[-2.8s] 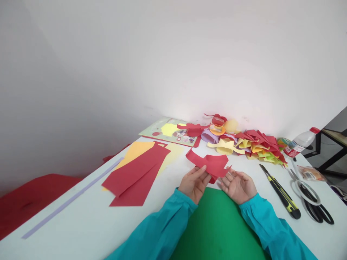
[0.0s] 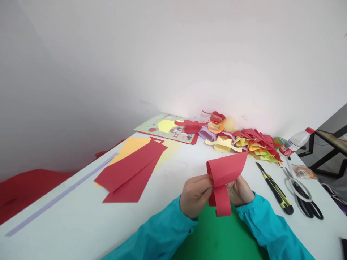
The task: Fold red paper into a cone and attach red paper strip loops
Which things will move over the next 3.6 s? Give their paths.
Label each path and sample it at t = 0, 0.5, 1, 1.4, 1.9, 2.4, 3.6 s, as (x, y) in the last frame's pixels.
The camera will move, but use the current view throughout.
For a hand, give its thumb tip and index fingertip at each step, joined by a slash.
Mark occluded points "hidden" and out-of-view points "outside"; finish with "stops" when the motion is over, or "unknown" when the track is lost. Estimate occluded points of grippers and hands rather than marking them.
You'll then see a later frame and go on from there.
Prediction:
red paper cone with attached strip: (223, 174) (226, 179) (221, 170) (220, 166) (221, 172) (219, 175) (211, 221)
left hand: (215, 185)/(225, 189) (217, 191)/(224, 200) (211, 183)/(221, 184) (209, 179)/(217, 184) (218, 181)/(221, 182) (220, 182)/(213, 184) (213, 204)/(212, 198)

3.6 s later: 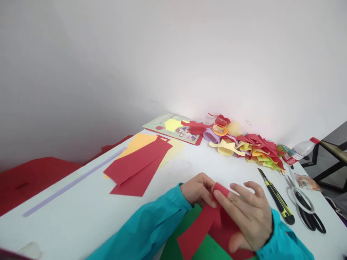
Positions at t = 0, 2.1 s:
red paper cone with attached strip: (215, 220) (238, 161)
right hand: outside/(216, 194) (249, 167)/(243, 168)

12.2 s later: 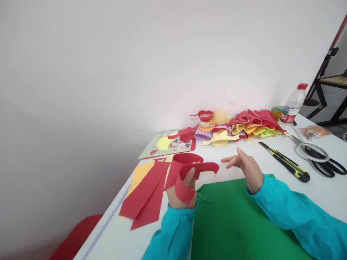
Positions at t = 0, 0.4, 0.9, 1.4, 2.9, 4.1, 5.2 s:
red paper cone with attached strip: (185, 172) (200, 172) (195, 176) (195, 175) (197, 174) (182, 161) (208, 170)
left hand: (192, 167)/(185, 160) (200, 165)/(204, 164) (209, 173)/(211, 175) (208, 174)/(211, 174) (211, 174)/(213, 174) (181, 162)/(180, 153) (200, 165)/(207, 160)
right hand: (239, 146)/(227, 168) (223, 160)/(213, 167) (216, 170)/(204, 193) (213, 172)/(201, 190) (217, 167)/(203, 191) (223, 169)/(227, 191) (224, 168)/(228, 189)

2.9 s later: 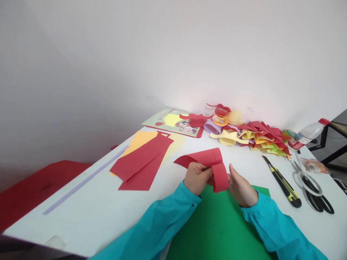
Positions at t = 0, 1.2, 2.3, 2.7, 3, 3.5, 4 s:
red paper cone with attached strip: (209, 162) (195, 145) (216, 163) (219, 170) (211, 158) (219, 160) (236, 140)
left hand: (223, 168)/(224, 169) (193, 145)/(195, 137) (213, 155)/(220, 154) (223, 170)/(224, 167) (221, 170)/(222, 170) (216, 175)/(220, 177) (226, 175)/(227, 172)
right hand: (230, 164)/(208, 180) (225, 167)/(226, 190) (227, 167)/(228, 188) (227, 167)/(225, 183) (229, 163)/(232, 180) (237, 161)/(236, 173) (242, 159)/(238, 163)

